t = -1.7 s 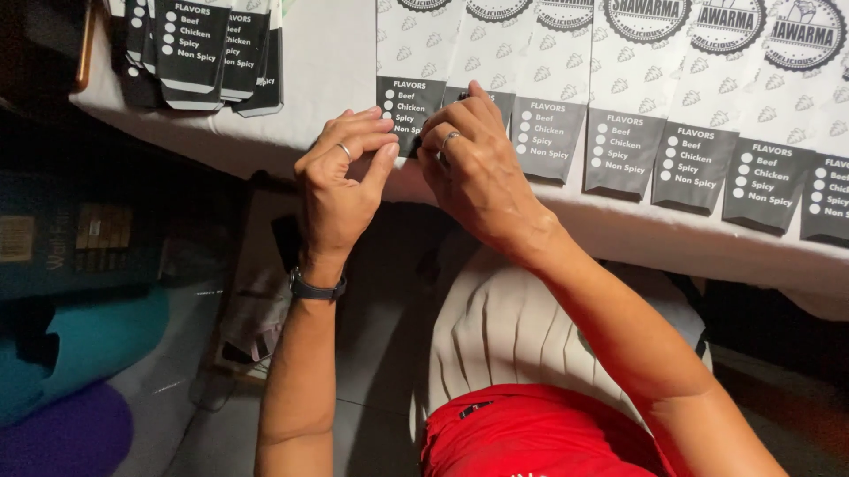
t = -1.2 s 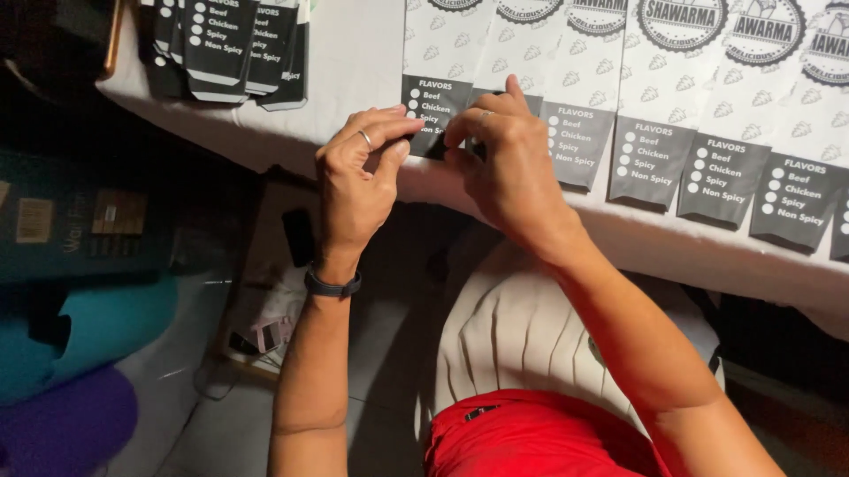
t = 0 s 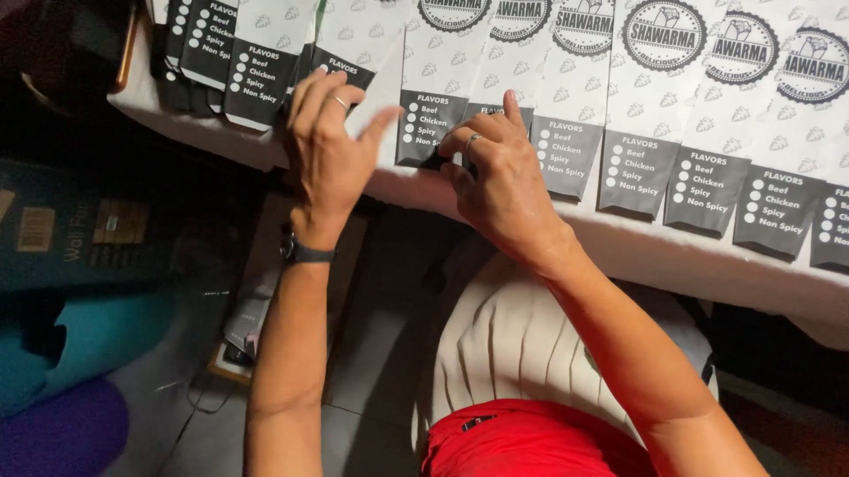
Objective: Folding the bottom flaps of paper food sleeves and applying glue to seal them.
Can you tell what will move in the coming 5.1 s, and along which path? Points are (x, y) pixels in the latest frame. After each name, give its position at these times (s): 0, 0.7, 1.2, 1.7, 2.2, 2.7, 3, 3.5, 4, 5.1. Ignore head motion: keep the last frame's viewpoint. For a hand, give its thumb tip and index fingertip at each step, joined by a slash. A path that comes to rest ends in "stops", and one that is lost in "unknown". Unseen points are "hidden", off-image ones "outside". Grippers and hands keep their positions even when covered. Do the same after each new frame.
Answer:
black-and-white shawarma paper sleeve: (353, 46) (361, 71) (368, 78) (371, 77) (380, 11) (389, 12) (389, 12) hidden hidden hidden
black-and-white shawarma paper sleeve: (442, 69) (443, 73) (446, 50) (446, 50) (446, 50) (446, 50) (446, 50) hidden hidden hidden
left hand: (382, 98)/(358, 93) (378, 133)/(364, 106) (342, 152)/(341, 141) (325, 134)/(339, 130) (324, 131)/(340, 123) (349, 140)/(346, 129) (590, 99)/(615, 101) outside outside outside
right hand: (449, 165)/(443, 157) (434, 154)/(411, 143) (365, 155)/(368, 158) (391, 152)/(377, 145) (361, 153)/(376, 149) outside outside outside outside outside

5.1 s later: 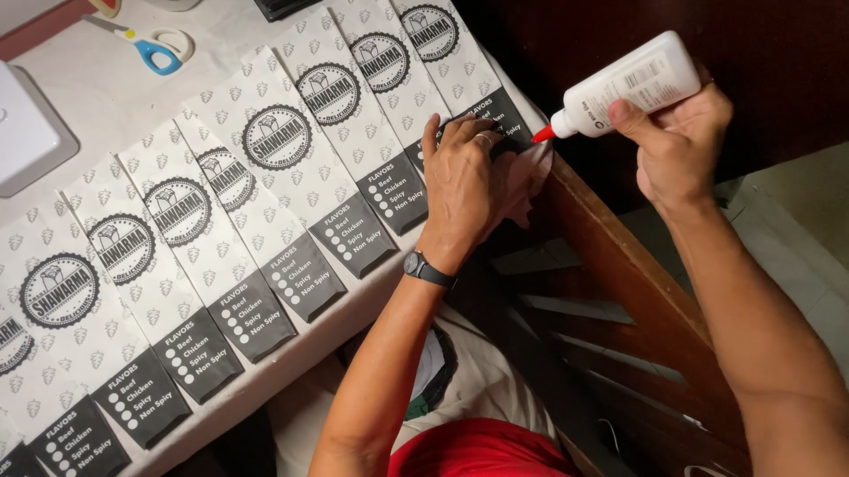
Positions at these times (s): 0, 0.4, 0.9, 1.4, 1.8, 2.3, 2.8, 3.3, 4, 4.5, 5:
white glue bottle with red nozzle: (629, 87) (588, 109) (585, 107) (639, 103) (560, 127) (559, 132) (530, 147) (527, 151) (504, 170) (479, 183) (473, 191)
left hand: (522, 157)/(501, 140) (548, 159)/(502, 145) (480, 149)/(494, 139) (450, 155)/(453, 160) (449, 199)/(446, 189) (456, 187)/(449, 180) (420, 191)/(446, 176) (402, 221)/(397, 217) (413, 229)/(399, 219) (387, 220)/(399, 219) (370, 265)/(362, 255)
right hand: (608, 104)/(641, 84) (569, 128)/(601, 101) (571, 125)/(599, 101) (625, 115)/(639, 105) (541, 145)/(575, 119) (540, 151)/(572, 129) (515, 164)/(539, 139) (507, 168)/(539, 138) (481, 187)/(514, 159) (456, 198)/(486, 170) (454, 208)/(480, 185)

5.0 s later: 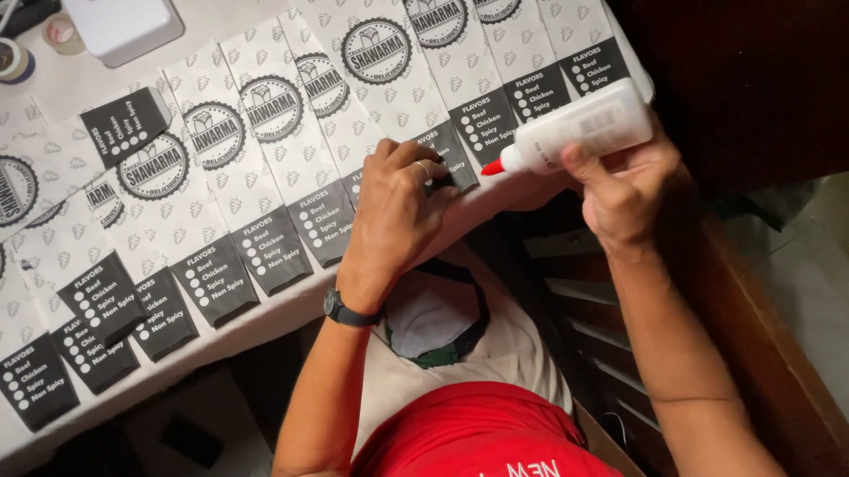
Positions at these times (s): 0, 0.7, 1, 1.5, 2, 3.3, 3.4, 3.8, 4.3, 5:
white glue bottle with red nozzle: (578, 129) (578, 134) (525, 156) (571, 142) (455, 187) (451, 185) (432, 197) (406, 209) stops
left hand: (451, 193)/(446, 181) (454, 196)/(444, 182) (435, 181)/(445, 183) (391, 182)/(394, 188) (398, 256)/(383, 220) (343, 256)/(333, 248) (346, 268)/(333, 249) (346, 274)/(332, 249) (325, 247)/(334, 249) (280, 276)/(274, 273)
right hand: (555, 144)/(586, 124) (551, 150)/(593, 121) (503, 178)/(538, 150) (557, 159)/(580, 117) (443, 214)/(471, 184) (442, 209)/(477, 179) (421, 223)/(453, 194) (397, 231)/(424, 202) (394, 233)/(422, 205) (393, 229)/(425, 198)

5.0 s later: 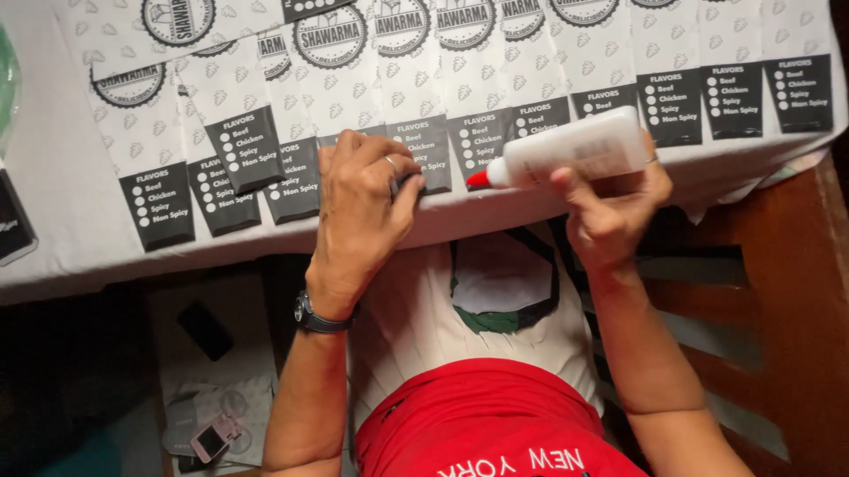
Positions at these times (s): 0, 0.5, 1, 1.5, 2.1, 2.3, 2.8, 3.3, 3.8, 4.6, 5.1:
white glue bottle with red nozzle: (573, 151) (481, 163) (500, 162) (618, 151) (569, 161) (614, 166) (601, 167) (639, 158) (475, 145) (473, 155) (422, 168)
left hand: (423, 183)/(421, 177) (414, 212)/(414, 186) (409, 184)/(417, 184) (416, 181)/(437, 167) (469, 194)/(479, 144) (470, 187)/(479, 145) (465, 179)/(480, 144) (350, 177)/(349, 164) (358, 192)/(349, 187) (358, 201)/(348, 191) (320, 203)/(348, 190)
right hand: (551, 172)/(597, 151) (471, 187)/(502, 156) (487, 185)/(526, 156) (603, 171)/(639, 145) (557, 174)/(597, 155) (596, 173)/(646, 151) (581, 176)/(627, 158) (620, 170)/(656, 147) (465, 166)/(502, 123) (459, 180)/(497, 139) (413, 194)/(450, 161)

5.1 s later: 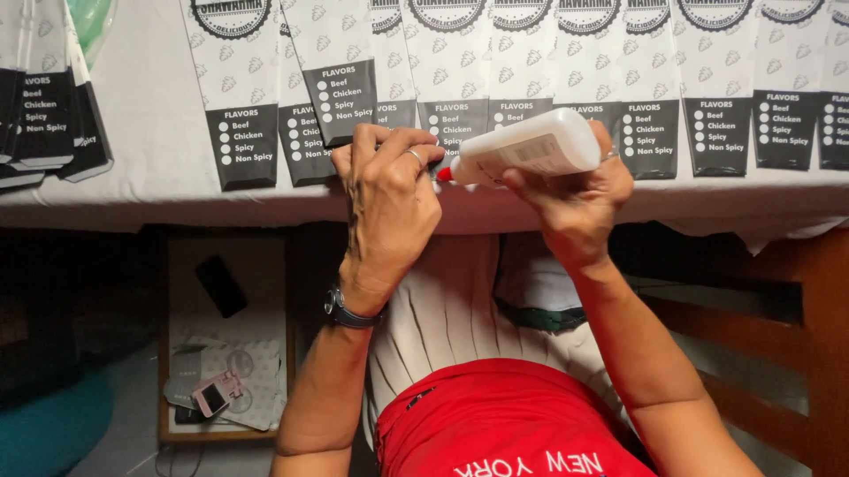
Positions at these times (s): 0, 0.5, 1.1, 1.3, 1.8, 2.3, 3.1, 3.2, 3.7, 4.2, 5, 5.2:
white glue bottle with red nozzle: (525, 148) (569, 138) (442, 141) (499, 134) (442, 142) (533, 132) (547, 126) (539, 124) (477, 118) (394, 128) (399, 129) (366, 133)
black-and-white shawarma paper sleeve: (336, 56) (336, 56) (336, 56) (336, 56) (336, 56) (337, 70) (224, 81) (199, 91) (196, 103) stops
left hand: (411, 168)/(443, 159) (371, 154)/(368, 155) (375, 190)/(363, 159) (383, 180)/(364, 162) (351, 161)/(361, 162) (318, 136)/(323, 118) (171, 161)/(169, 169) (160, 176)/(157, 185) (223, 174)/(217, 150) (305, 187)/(307, 164) (309, 170)/(308, 167) (277, 175)/(309, 168)
right hand: (510, 173)/(556, 146) (557, 157)/(598, 135) (430, 172)/(465, 125) (481, 162)/(523, 125) (425, 173)/(465, 136) (521, 151)/(560, 130) (537, 141)/(562, 119) (530, 140)/(555, 119) (467, 143)/(503, 132) (382, 157)/(412, 116) (390, 158)/(422, 127) (360, 165)/(382, 132)

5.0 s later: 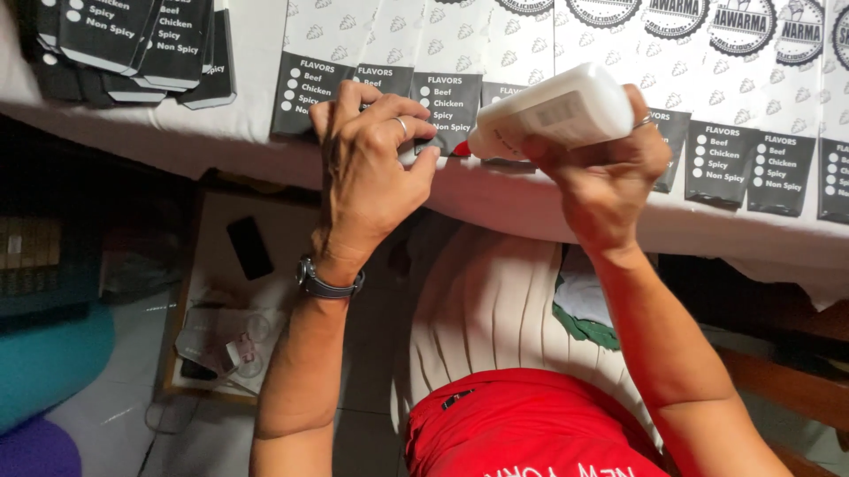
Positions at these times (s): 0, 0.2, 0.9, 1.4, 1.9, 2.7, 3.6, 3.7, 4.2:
white glue bottle with red nozzle: (549, 115) (515, 114) (510, 102) (421, 91) (449, 98) (427, 75) (383, 77) (373, 79) (345, 87)
left hand: (431, 142)/(432, 138) (399, 141)/(433, 139) (365, 136)/(365, 127) (356, 156)/(361, 127) (364, 135)/(365, 127) (286, 119)/(289, 105) (301, 127)/(287, 108) (303, 126)/(288, 108) (241, 127)/(283, 107)
right hand: (531, 144)/(574, 118) (499, 145)/(531, 116) (495, 135)/(536, 95) (409, 129)/(440, 87) (435, 132)/(469, 93) (410, 110)/(450, 56) (369, 111)/(408, 66) (363, 118)/(400, 60) (332, 123)/(370, 86)

